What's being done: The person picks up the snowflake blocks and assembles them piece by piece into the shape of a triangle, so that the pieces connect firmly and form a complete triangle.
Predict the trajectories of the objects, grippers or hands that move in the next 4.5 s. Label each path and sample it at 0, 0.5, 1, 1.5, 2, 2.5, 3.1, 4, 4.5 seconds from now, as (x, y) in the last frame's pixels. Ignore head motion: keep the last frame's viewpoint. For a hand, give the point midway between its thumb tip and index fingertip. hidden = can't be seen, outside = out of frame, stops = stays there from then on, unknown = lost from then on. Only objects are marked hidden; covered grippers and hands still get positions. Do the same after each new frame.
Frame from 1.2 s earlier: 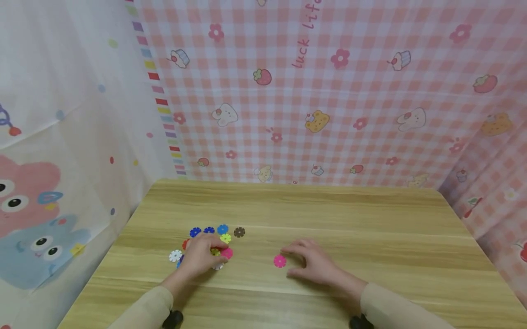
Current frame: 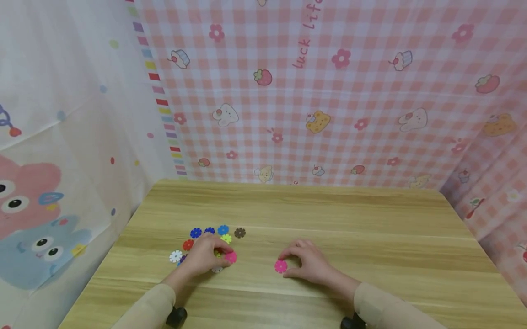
pink snowflake block: (281, 267) (281, 268) (291, 262) (303, 256) (307, 248) (308, 245) (307, 244) (309, 241) (312, 240)
pink snowflake block: (231, 257) (231, 257) (230, 253) (243, 244) (270, 244) (289, 244) (296, 243) (298, 243) (303, 242)
left hand: (233, 253) (233, 254) (233, 250) (243, 239) (268, 240) (288, 238) (292, 239) (293, 238) (289, 235)
right hand: (278, 262) (279, 262) (288, 253) (299, 248) (304, 243) (306, 243) (307, 242) (297, 238) (299, 238)

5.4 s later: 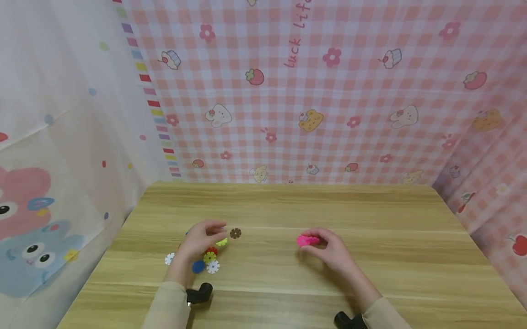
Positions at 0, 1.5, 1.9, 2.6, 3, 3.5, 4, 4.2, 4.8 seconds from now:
dark blue snowflake block: (191, 235) (191, 235) (192, 235) (191, 236) (191, 235) (193, 233) (235, 235) (254, 240) (282, 243)
left hand: (227, 227) (196, 231) (196, 231) (195, 234) (193, 231) (193, 226) (233, 230) (251, 234) (277, 237)

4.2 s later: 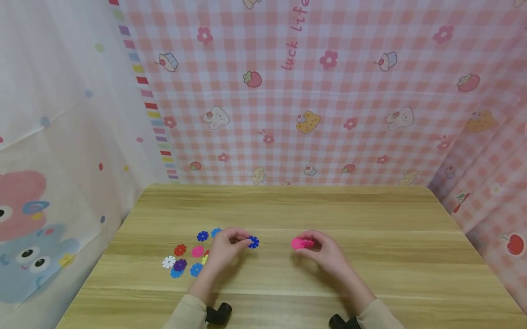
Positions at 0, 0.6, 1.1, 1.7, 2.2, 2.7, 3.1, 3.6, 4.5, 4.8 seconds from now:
dark blue snowflake block: (253, 242) (281, 244) (286, 243) (288, 242) (288, 242) (290, 242) (291, 243) stops
left hand: (249, 236) (276, 239) (281, 237) (283, 237) (282, 239) (283, 238) (285, 240) (257, 233) (236, 228) (237, 229)

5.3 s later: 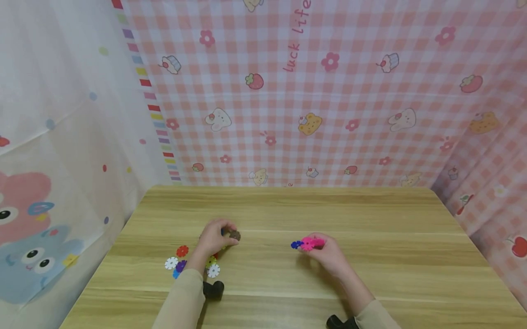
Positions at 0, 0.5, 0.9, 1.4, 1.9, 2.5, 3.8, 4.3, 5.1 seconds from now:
brown snowflake block: (235, 236) (238, 231) (253, 233) (277, 242) (285, 245) (287, 249) (284, 243) (289, 244) (295, 242)
left hand: (238, 232) (237, 224) (250, 227) (272, 236) (280, 239) (282, 244) (279, 238) (283, 237) (263, 229)

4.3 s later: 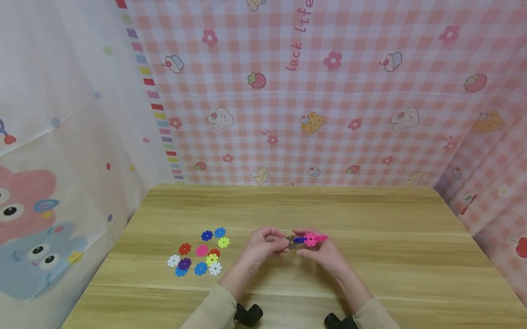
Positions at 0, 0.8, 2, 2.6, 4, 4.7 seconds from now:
dark blue snowflake block: (299, 240) (306, 238) stops
red snowflake block: (184, 249) (184, 249) (184, 249) (184, 249) (182, 243) (196, 238)
left hand: (285, 236) (265, 228) (205, 225) (192, 239) (188, 240) (200, 232)

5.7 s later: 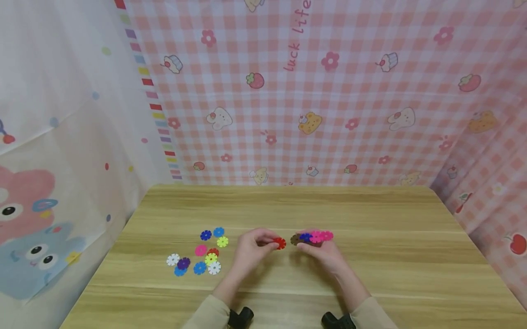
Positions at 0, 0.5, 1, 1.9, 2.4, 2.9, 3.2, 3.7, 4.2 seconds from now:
pink snowflake block: (327, 236) (326, 235) (324, 235) (312, 215) (305, 209) (306, 207) stops
pink snowflake block: (316, 237) (315, 236) (314, 237) (305, 220) (301, 217) (303, 215) (304, 216) stops
dark blue snowflake block: (306, 238) (305, 238) (302, 240) (298, 227) (296, 225) (299, 224) (300, 224) stops
red snowflake block: (280, 243) (284, 243) (284, 244) (284, 241) (286, 242) (292, 241) (294, 242) stops
left hand: (276, 238) (281, 238) (283, 240) (281, 237) (283, 238) (264, 238) (243, 236) (211, 234) (205, 240)

